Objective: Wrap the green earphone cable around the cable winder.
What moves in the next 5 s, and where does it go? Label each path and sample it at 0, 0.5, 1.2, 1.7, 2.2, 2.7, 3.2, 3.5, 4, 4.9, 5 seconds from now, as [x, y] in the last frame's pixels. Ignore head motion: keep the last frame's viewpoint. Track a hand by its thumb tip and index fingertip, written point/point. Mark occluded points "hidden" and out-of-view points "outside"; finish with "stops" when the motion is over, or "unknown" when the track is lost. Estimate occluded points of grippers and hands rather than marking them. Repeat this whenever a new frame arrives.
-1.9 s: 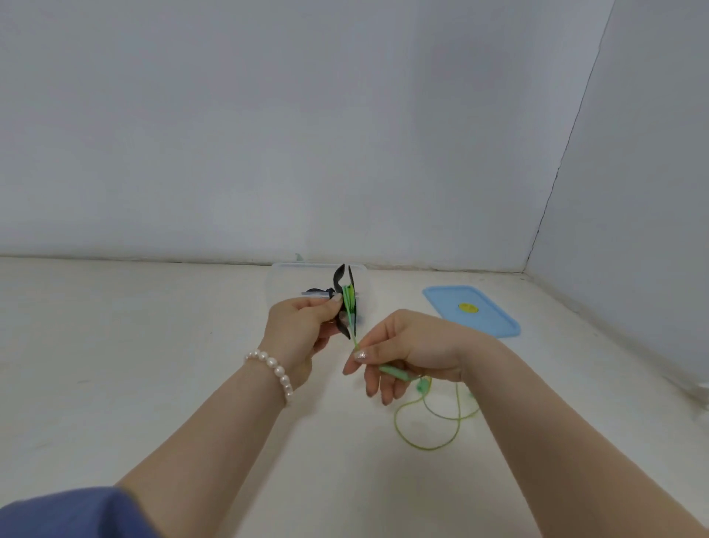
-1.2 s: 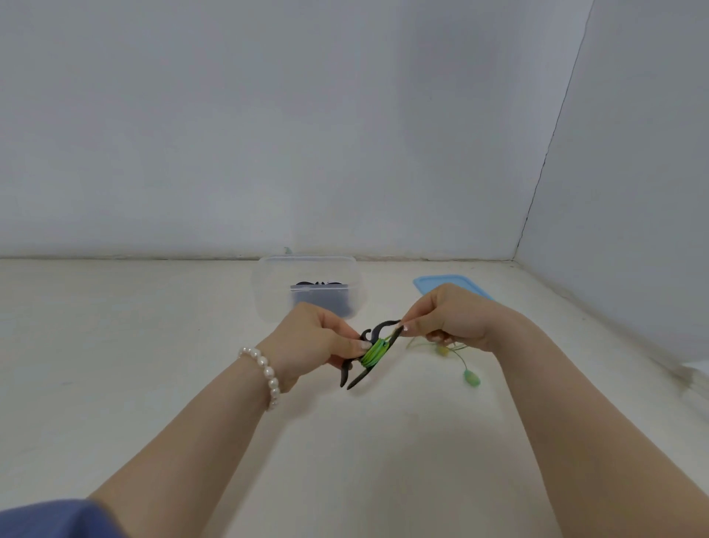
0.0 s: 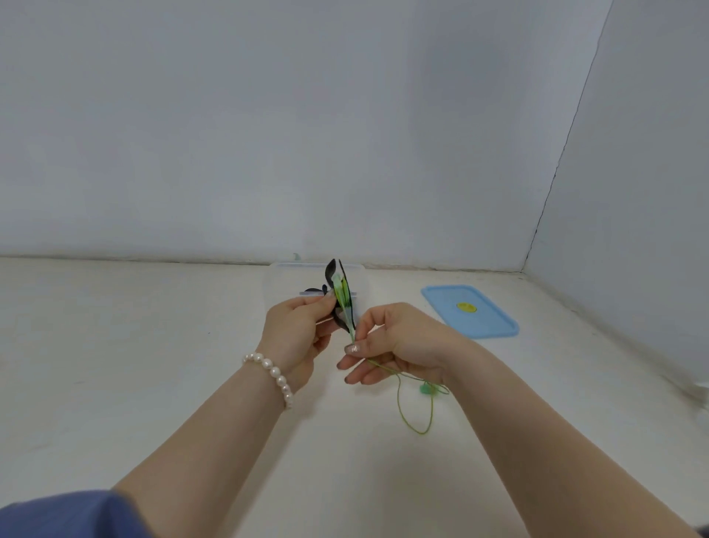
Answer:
green earphones: [377, 361] [395, 355] [387, 330] [369, 343] [386, 360] [366, 332] [345, 303] [362, 304] [379, 353] [373, 351] [373, 352]
black cable winder: [340, 295] [385, 359] [353, 331] [361, 301] [378, 364] [357, 337] [344, 293] [367, 311] [375, 355] [367, 354] [367, 355]
left hand: [336, 299]/[338, 302] [378, 357]/[380, 353] [347, 328]/[342, 333] [352, 308]/[359, 313] [368, 362]/[371, 363] [351, 332]/[346, 336] [336, 303]/[347, 307] [358, 316]/[371, 319] [365, 353]/[370, 349] [358, 352]/[361, 353] [359, 353]/[363, 354]
right hand: [350, 355]/[358, 344] [402, 354]/[396, 351] [376, 326]/[381, 332] [353, 373]/[358, 384] [394, 353]/[390, 351] [388, 318]/[396, 332] [335, 344]/[341, 372] [369, 350]/[369, 365] [399, 335]/[381, 333] [389, 335]/[384, 331] [380, 336]/[386, 332]

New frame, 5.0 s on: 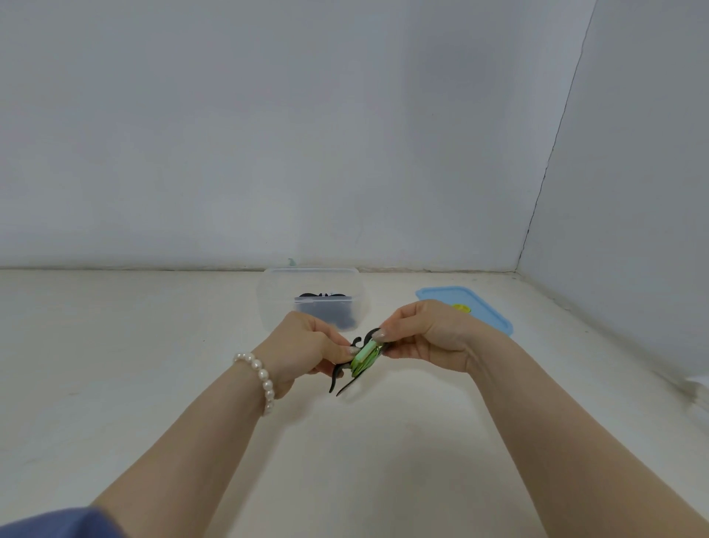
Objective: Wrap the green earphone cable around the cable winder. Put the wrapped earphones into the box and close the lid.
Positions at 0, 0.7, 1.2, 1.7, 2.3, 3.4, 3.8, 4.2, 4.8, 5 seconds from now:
green earphones: [366, 356] [357, 343] [366, 329] [325, 257] [331, 311] [374, 350] stops
black cable winder: [360, 359] [350, 346] [357, 327] [322, 234] [333, 289] [361, 333] stops
blue plastic lid: [464, 307] [464, 307] [464, 307] [464, 307] [464, 307] [462, 307] [457, 307] [382, 273] [351, 310] [353, 313]
clear plastic box: [311, 296] [311, 296] [311, 296] [311, 296] [326, 311] [349, 337] stops
left hand: [353, 357]/[357, 358] [343, 342]/[343, 345] [359, 326]/[369, 337] [337, 253]/[338, 260] [345, 309]/[347, 305] [323, 305]/[332, 296] [326, 304]/[330, 284] [299, 275]/[303, 261] [331, 324]/[321, 299] [329, 347]/[317, 304]
right hand: [373, 340]/[379, 335] [380, 316]/[378, 313] [370, 314]/[371, 290] [348, 269]/[344, 260] [362, 316]/[362, 311] [446, 328]/[454, 326] [469, 325]/[465, 332] [428, 280]/[425, 287] [397, 334]/[397, 331] [401, 339]/[402, 334]

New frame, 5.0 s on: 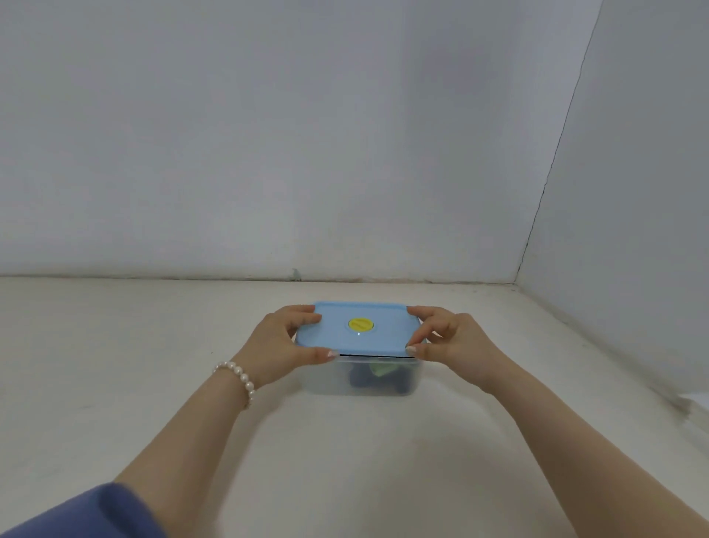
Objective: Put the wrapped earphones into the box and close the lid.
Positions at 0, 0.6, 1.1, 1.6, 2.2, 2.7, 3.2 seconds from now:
green earphones: [383, 369] [383, 369] [383, 369] [383, 369] [378, 395] [378, 396] [373, 392]
black cable winder: [379, 371] [379, 371] [379, 371] [379, 371] [379, 388] [379, 392] [374, 389]
blue plastic lid: [361, 328] [364, 334] [370, 334] [364, 335] [357, 345] [356, 346] [352, 340]
clear plastic box: [360, 364] [360, 364] [360, 364] [360, 364] [357, 379] [356, 383] [352, 379]
left hand: [339, 363]/[324, 318] [327, 373]/[324, 328] [366, 322]/[357, 299] [374, 348]/[355, 304] [316, 317]/[317, 317] [316, 306]/[314, 303] [360, 376]/[353, 317]
right hand: [407, 354]/[409, 350] [413, 337]/[436, 355] [381, 316]/[392, 295] [389, 307]/[391, 306] [387, 314]/[400, 327] [391, 307]/[394, 317] [358, 339]/[365, 311]

